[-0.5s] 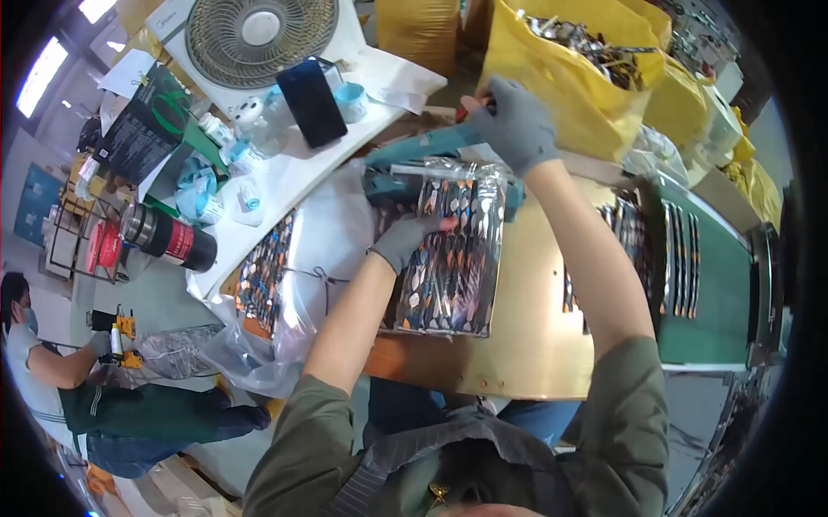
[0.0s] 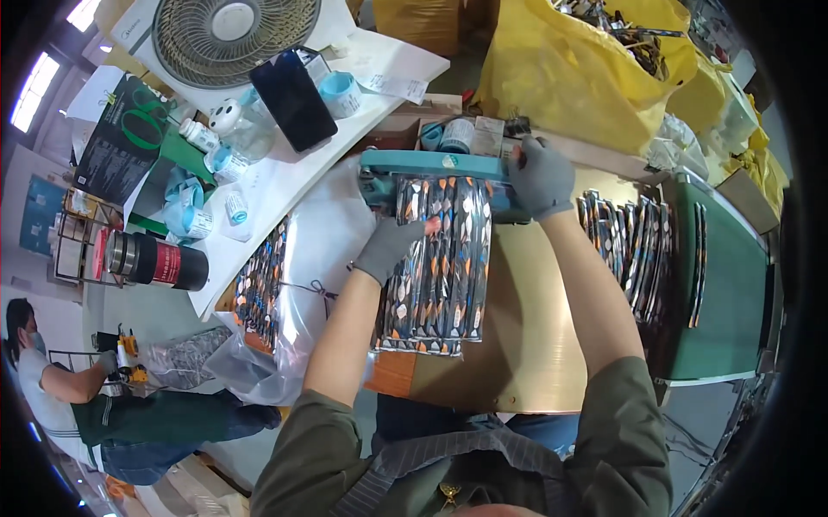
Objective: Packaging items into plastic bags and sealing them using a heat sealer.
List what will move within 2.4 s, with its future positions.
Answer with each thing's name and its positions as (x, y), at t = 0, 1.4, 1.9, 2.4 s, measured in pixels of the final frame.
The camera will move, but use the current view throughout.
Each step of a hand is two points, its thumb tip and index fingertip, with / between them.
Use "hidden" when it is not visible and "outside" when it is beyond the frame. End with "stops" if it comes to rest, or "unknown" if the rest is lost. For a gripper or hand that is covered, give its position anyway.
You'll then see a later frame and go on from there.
teal heat sealer lever: (442, 164) (453, 146) stops
clear bag filled with patterned packets: (440, 261) (498, 280) stops
bunch of long patterned packets: (626, 252) (648, 313) (537, 471) (473, 466)
left hand: (434, 225)/(430, 210) (625, 354)/(623, 265) (549, 444)/(566, 415) (301, 330)/(301, 331)
right hand: (517, 148)/(525, 152) (638, 352)/(655, 276) (573, 437)/(567, 387) (478, 399)/(465, 392)

